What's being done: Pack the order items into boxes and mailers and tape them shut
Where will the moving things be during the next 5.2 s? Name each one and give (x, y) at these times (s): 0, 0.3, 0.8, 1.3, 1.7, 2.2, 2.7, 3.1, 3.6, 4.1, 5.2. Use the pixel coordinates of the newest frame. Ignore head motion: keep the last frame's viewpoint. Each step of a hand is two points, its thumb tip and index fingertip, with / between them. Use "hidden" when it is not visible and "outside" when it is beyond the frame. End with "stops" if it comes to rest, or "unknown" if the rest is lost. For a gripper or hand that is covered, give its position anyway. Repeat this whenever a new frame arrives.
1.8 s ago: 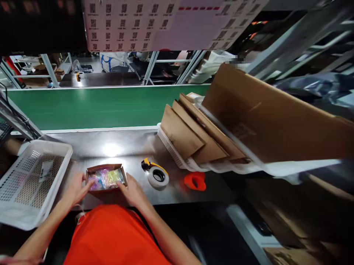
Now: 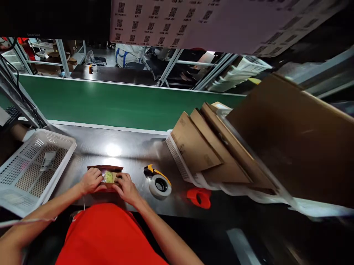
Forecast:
small cardboard box: (105, 180) (110, 179) (106, 184) (109, 185) (117, 186) (114, 189) (112, 185) (108, 187) (101, 184) (101, 184) (108, 186)
yellow tape dispenser: (158, 183) (158, 183) (158, 183) (158, 183) (154, 188) (119, 180) (120, 183) (121, 183) (118, 184) (114, 185) (105, 181)
left hand: (107, 187)/(104, 179) (106, 182)/(108, 164) (105, 196)/(108, 176) (101, 195)/(106, 177) (106, 196)/(114, 177) (106, 195)/(113, 178) (109, 196)/(114, 180) (100, 179)/(103, 171) (109, 177)/(114, 186) (88, 169)/(88, 175) (101, 165)/(98, 175)
right hand: (114, 186)/(113, 182) (116, 183)/(124, 167) (110, 198)/(108, 174) (120, 189)/(120, 171) (164, 188)/(164, 183) (132, 187)/(120, 179) (134, 189)/(121, 182) (136, 190)/(123, 183) (137, 191)/(120, 183) (130, 194)/(118, 185) (114, 191)/(109, 180)

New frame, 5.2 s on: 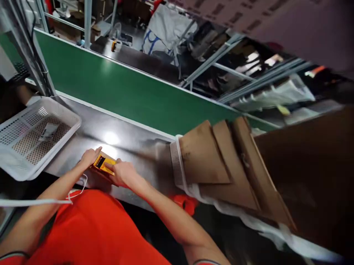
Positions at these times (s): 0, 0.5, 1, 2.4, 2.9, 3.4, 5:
small cardboard box: (105, 169) (115, 165) (122, 163) (112, 159) stops
yellow tape dispenser: (106, 165) (155, 194) (141, 180) hidden hidden (163, 191) hidden
white shipping label: (48, 132) (48, 132) (48, 132) (51, 130) (71, 142) (99, 157) (100, 173)
left hand: (101, 148)/(96, 156) (98, 145)/(91, 156) (95, 141)/(89, 153) (55, 137)/(53, 136) unknown
right hand: (111, 175)/(108, 164) (155, 207)/(145, 194) (135, 190)/(126, 181) unknown

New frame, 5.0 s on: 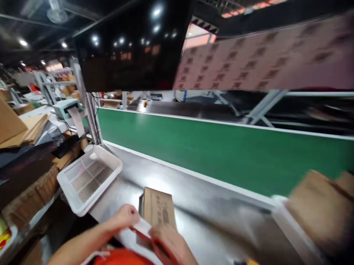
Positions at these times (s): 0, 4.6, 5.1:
white shipping label: (142, 227) (166, 133) (166, 133)
printed cardboard box: hidden (87, 187) (92, 180)
right hand: (152, 240)/(148, 243) (132, 248)/(135, 245) unknown

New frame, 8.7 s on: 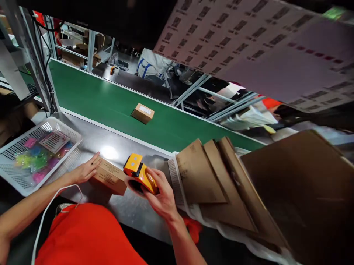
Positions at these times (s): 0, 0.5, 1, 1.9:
yellow tape dispenser: (140, 175) (143, 175) (140, 176) (122, 180)
right hand: (145, 187)/(148, 170) (144, 177)/(137, 169) (139, 183)/(146, 170) (129, 190)/(122, 179)

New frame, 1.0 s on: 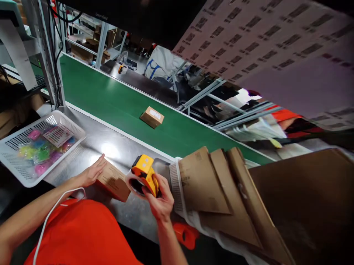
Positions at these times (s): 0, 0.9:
yellow tape dispenser: (143, 177) (125, 180)
right hand: (142, 185)/(150, 173) (131, 190)/(125, 179)

